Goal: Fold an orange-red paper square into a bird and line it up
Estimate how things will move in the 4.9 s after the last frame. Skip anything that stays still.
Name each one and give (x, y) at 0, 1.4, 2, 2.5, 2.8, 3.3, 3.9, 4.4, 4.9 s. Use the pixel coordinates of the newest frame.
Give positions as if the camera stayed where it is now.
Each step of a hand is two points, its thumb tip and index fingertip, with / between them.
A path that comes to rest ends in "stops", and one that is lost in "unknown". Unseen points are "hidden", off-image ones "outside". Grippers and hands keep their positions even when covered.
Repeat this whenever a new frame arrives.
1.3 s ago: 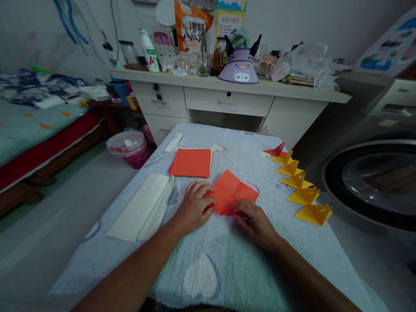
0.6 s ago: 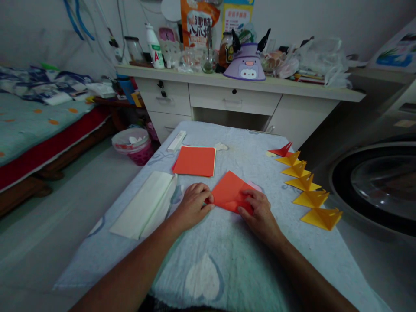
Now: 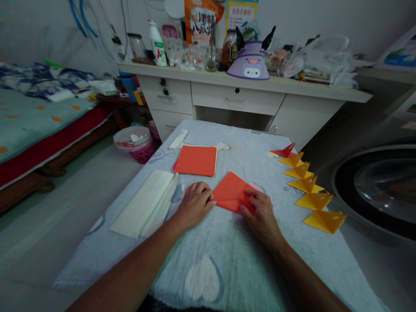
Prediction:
left hand: (213, 202)/(211, 203) (230, 226)/(238, 216) (231, 227)/(238, 216) (217, 209)/(219, 207) (215, 208)/(217, 209) (214, 205)/(213, 207) (214, 202)/(213, 204) stops
right hand: (242, 206)/(241, 202) (248, 205)/(250, 209) (249, 204)/(251, 209) (249, 217)/(248, 213) (244, 217)/(243, 216) (245, 210)/(244, 210) (246, 208)/(247, 212) stops

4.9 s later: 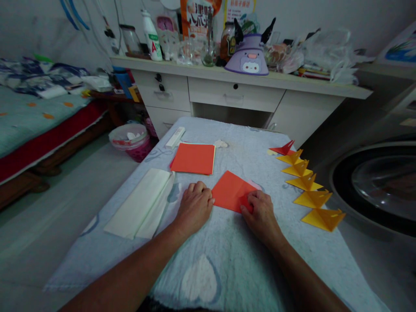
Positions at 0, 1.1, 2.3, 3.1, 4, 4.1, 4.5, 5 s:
left hand: (212, 199)/(210, 201) (232, 233)/(234, 211) (232, 232)/(235, 210) (231, 230)/(236, 210) (232, 230)/(235, 211) (232, 230)/(235, 210) (231, 231)/(234, 210) (225, 240)/(229, 210)
right hand: (243, 206)/(247, 209) (249, 207)/(252, 212) (251, 205)/(251, 210) (250, 204)/(252, 208) (244, 212)/(234, 213) (244, 213)/(233, 212) (240, 215)/(233, 213) (237, 216)/(232, 214)

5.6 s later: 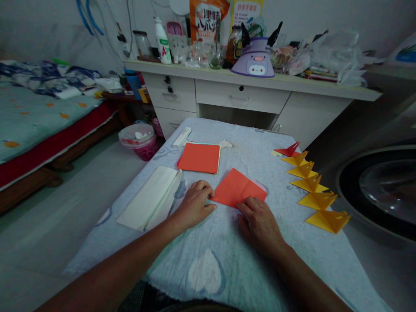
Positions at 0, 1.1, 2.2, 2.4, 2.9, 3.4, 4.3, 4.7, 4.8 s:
left hand: (212, 203)/(214, 199) (200, 196)/(207, 194) (209, 197)/(210, 198) (206, 198)/(210, 196) (207, 194)/(210, 192) (209, 197)/(209, 191) (204, 194)/(209, 191) (214, 198)/(209, 190) (214, 199)/(209, 191)
right hand: (241, 215)/(236, 212) (223, 230)/(223, 204) (217, 223)/(217, 201) (214, 223)/(215, 201) (212, 226)/(213, 202) (213, 223)/(215, 201) (210, 227)/(211, 201) (215, 231)/(218, 204) (217, 232)/(221, 206)

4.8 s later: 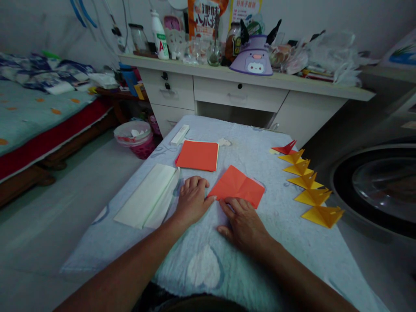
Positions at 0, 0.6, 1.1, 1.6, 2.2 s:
left hand: (213, 196)/(208, 188) (210, 196)/(208, 189) (208, 195)/(208, 190) (213, 196)/(210, 189) (217, 204)/(223, 188)
right hand: (215, 229)/(219, 204) (241, 235)/(241, 209) (259, 234)/(257, 213) (254, 187)/(256, 178) (259, 186)/(257, 176)

